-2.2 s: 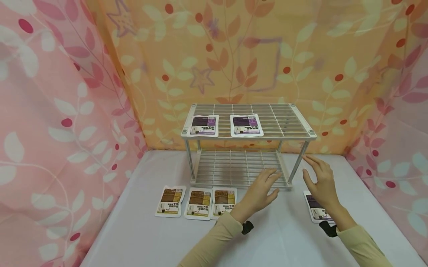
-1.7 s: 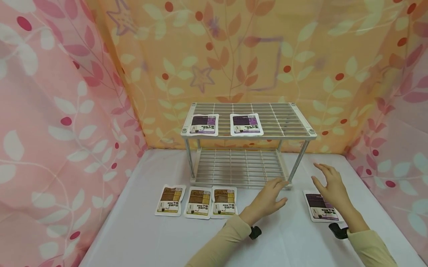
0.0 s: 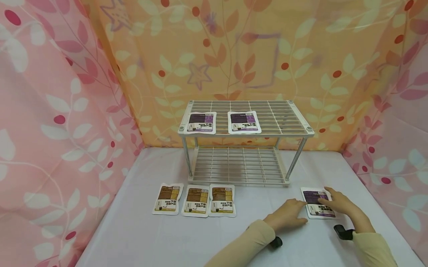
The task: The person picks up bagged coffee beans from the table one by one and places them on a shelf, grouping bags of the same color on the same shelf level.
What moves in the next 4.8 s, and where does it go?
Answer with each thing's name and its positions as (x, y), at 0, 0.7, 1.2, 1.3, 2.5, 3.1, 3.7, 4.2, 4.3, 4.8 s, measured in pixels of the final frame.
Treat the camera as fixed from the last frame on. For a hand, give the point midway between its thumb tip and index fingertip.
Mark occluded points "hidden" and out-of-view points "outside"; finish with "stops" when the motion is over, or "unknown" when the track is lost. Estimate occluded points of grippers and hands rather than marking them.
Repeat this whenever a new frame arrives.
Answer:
purple and white coffee bag: (318, 203) (315, 203) (311, 201) (310, 199) (311, 183) (313, 176) (310, 166) (306, 159) stops
left hand: (308, 213) (310, 214) (306, 210) (306, 208) (303, 194) (303, 187) (297, 178) (291, 171) stops
right hand: (324, 195) (323, 199) (318, 200) (318, 199) (318, 189) (319, 182) (317, 172) (314, 166) stops

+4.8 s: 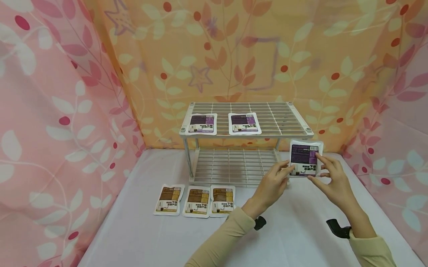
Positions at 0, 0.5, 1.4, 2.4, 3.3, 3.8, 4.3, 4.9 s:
purple and white coffee bag: (306, 158) (306, 154) (298, 142) (290, 132) (288, 129) (287, 127) (285, 124) (284, 123)
left hand: (291, 172) (291, 169) (287, 158) (282, 148) (281, 141) (281, 138) (279, 135) (277, 133)
right hand: (313, 167) (314, 164) (309, 155) (303, 145) (300, 138) (299, 136) stops

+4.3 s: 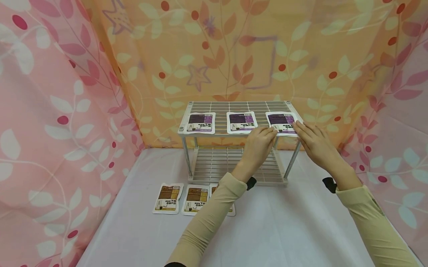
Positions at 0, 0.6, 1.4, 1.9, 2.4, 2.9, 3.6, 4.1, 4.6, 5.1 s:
left hand: (276, 134) (275, 132) (275, 132) (275, 133) (272, 138) (265, 143) (252, 154) (241, 159) (231, 167) (222, 176)
right hand: (297, 134) (295, 132) (294, 130) (293, 130) (286, 134) (280, 139) (272, 149) (261, 158) (251, 166) (246, 172)

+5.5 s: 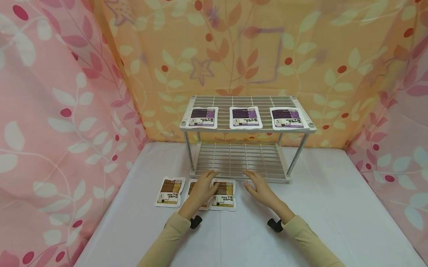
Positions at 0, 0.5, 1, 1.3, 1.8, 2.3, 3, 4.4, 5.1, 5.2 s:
brown and white coffee bag: (224, 194) (224, 194) (224, 194) (223, 194) (223, 194) (227, 191) (238, 184) (259, 175) (268, 168) (268, 168)
left hand: (218, 179) (214, 186) (214, 191) (215, 191) (216, 194) (218, 192) (230, 190) (251, 183) (261, 178) (261, 177)
right hand: (243, 178) (237, 187) (234, 193) (232, 196) (232, 197) (234, 193) (245, 189) (266, 182) (274, 177) (275, 176)

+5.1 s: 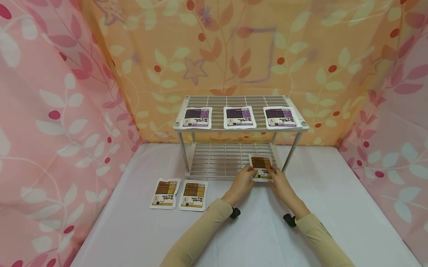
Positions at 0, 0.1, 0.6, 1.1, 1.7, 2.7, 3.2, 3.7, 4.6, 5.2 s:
left hand: (256, 177) (256, 176) (259, 175) (260, 174) (260, 174) (251, 173) (241, 176) (233, 177) (215, 186) (206, 191)
right hand: (269, 175) (269, 174) (272, 173) (273, 172) (273, 171) (257, 172) (248, 175) (237, 178) (225, 185) (217, 190)

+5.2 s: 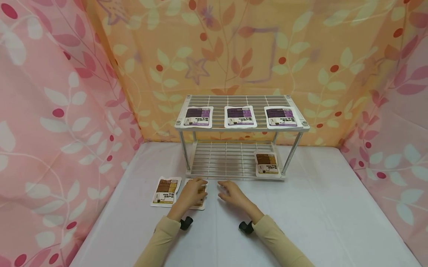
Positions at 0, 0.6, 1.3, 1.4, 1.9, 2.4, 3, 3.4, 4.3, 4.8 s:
brown and white coffee bag: (195, 195) (195, 195) (196, 194) (195, 194) (196, 194) (200, 194) (205, 194) (211, 191) (226, 183) (231, 177)
left hand: (206, 189) (198, 192) (195, 195) (195, 195) (194, 197) (196, 199) (201, 200) (207, 200) (221, 192) (227, 186)
right hand: (218, 189) (210, 192) (204, 196) (203, 196) (202, 200) (205, 201) (211, 201) (216, 199) (230, 192) (236, 187)

